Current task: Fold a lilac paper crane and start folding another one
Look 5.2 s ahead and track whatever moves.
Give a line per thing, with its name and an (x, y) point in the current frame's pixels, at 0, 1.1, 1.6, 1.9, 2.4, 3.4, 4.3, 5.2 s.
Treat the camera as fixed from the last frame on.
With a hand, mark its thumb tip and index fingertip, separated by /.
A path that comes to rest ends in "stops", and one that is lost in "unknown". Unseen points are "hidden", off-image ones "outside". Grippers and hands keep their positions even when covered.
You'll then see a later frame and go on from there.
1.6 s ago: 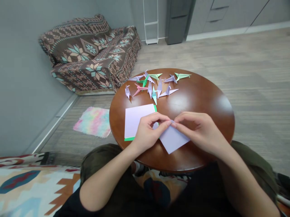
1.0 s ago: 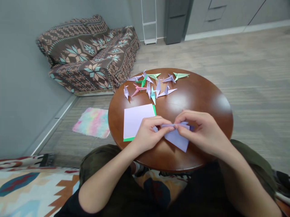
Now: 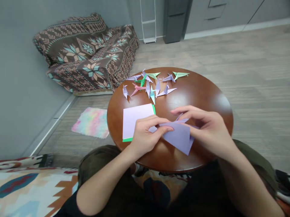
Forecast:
folded lilac origami paper: (179, 134) (177, 131) (180, 130) (179, 128) (182, 132) (182, 132) (176, 130) (174, 129)
left hand: (174, 127)/(173, 126) (172, 126)/(173, 117) (177, 128)/(172, 128) (175, 127)/(171, 126) (177, 128)/(175, 128) (176, 127)/(174, 130) stops
right hand: (176, 125)/(177, 127) (179, 120)/(181, 121) (181, 115)/(182, 117) (178, 120)/(179, 122) (174, 126)/(174, 132) (174, 126)/(173, 133) (175, 130)/(173, 136) (175, 130)/(173, 139)

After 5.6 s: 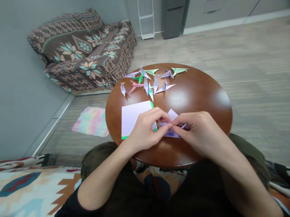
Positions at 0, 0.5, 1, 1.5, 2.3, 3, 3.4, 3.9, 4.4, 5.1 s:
left hand: (171, 125)/(169, 126) (173, 126)/(172, 129) (169, 124)/(169, 125) (171, 124)/(171, 128) (165, 126)/(169, 128) (167, 126)/(167, 130) (165, 129)/(165, 133) (166, 125)/(166, 125) (168, 123)/(168, 125) (168, 119)/(168, 123)
right hand: (173, 126)/(171, 133) (172, 125)/(171, 131) (171, 128)/(174, 135) (172, 129)/(172, 135) (174, 122)/(172, 130) (175, 122)/(176, 133) (174, 125)/(177, 136) (175, 125)/(174, 133) (172, 123)/(169, 127) (174, 126)/(171, 130)

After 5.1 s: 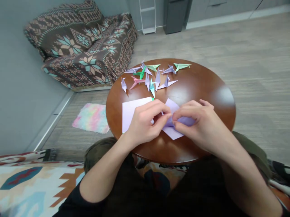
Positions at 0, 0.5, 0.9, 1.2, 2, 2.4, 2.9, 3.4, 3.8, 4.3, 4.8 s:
folded lilac origami paper: (173, 121) (174, 123) (175, 117) (173, 119) (165, 119) (168, 121) (173, 119) (179, 116) (177, 113) (176, 113) (173, 113)
left hand: (171, 115)/(170, 119) (173, 121)/(175, 124) (173, 115)/(168, 106) (169, 110)/(163, 109) (169, 119)/(169, 111) (166, 121)/(168, 112) (162, 119)/(163, 111) (153, 116)/(157, 108) (162, 115)/(165, 110) (161, 112)/(162, 111) (157, 104)/(159, 103)
right hand: (177, 122)/(174, 127) (175, 122)/(175, 129) (172, 120)/(173, 125) (185, 103)/(183, 97) (171, 118)/(172, 123) (175, 119)/(175, 123) (179, 117)/(180, 121) (186, 115)/(187, 119) (183, 110)/(185, 114) (178, 112)/(180, 116) (178, 108)/(182, 115)

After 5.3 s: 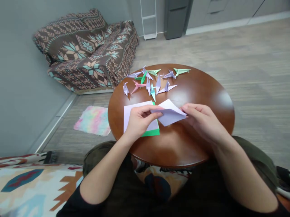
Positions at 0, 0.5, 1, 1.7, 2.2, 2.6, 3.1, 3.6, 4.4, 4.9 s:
folded lilac origami paper: (169, 113) (167, 111) (170, 125) (168, 126) (172, 128) (168, 122) (165, 121) stops
left hand: (164, 114)/(163, 110) (161, 111)/(159, 106) (173, 125)/(168, 111) (170, 116)/(170, 122) (172, 123)/(170, 121) (170, 119)/(166, 117) (167, 116)/(165, 115) (167, 116)/(165, 115) (164, 113)/(165, 114) (164, 114)/(166, 113)
right hand: (180, 106)/(180, 118) (176, 112)/(182, 102) (177, 116)/(181, 115) (173, 126)/(173, 125) (171, 124)/(171, 119) (172, 120)/(176, 113) (168, 122)/(171, 122) (168, 121)/(169, 122) (167, 122)/(172, 123) (165, 123)/(171, 124)

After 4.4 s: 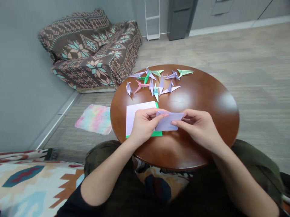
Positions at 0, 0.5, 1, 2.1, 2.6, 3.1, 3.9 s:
folded lilac origami paper: (168, 121) (168, 122) (168, 122) (168, 119) (168, 119) (168, 129) (166, 133)
left hand: (168, 114)/(169, 115) (169, 115)/(170, 114) (168, 114)/(169, 115) (164, 113)/(163, 108) (168, 114)/(170, 113) (172, 125)/(172, 126) (172, 127)/(172, 130)
right hand: (171, 123)/(176, 124) (169, 124)/(175, 125) (169, 123)/(177, 126) (170, 123)/(174, 123) (170, 123)/(177, 123) (172, 125)/(172, 126) (171, 129)/(173, 135)

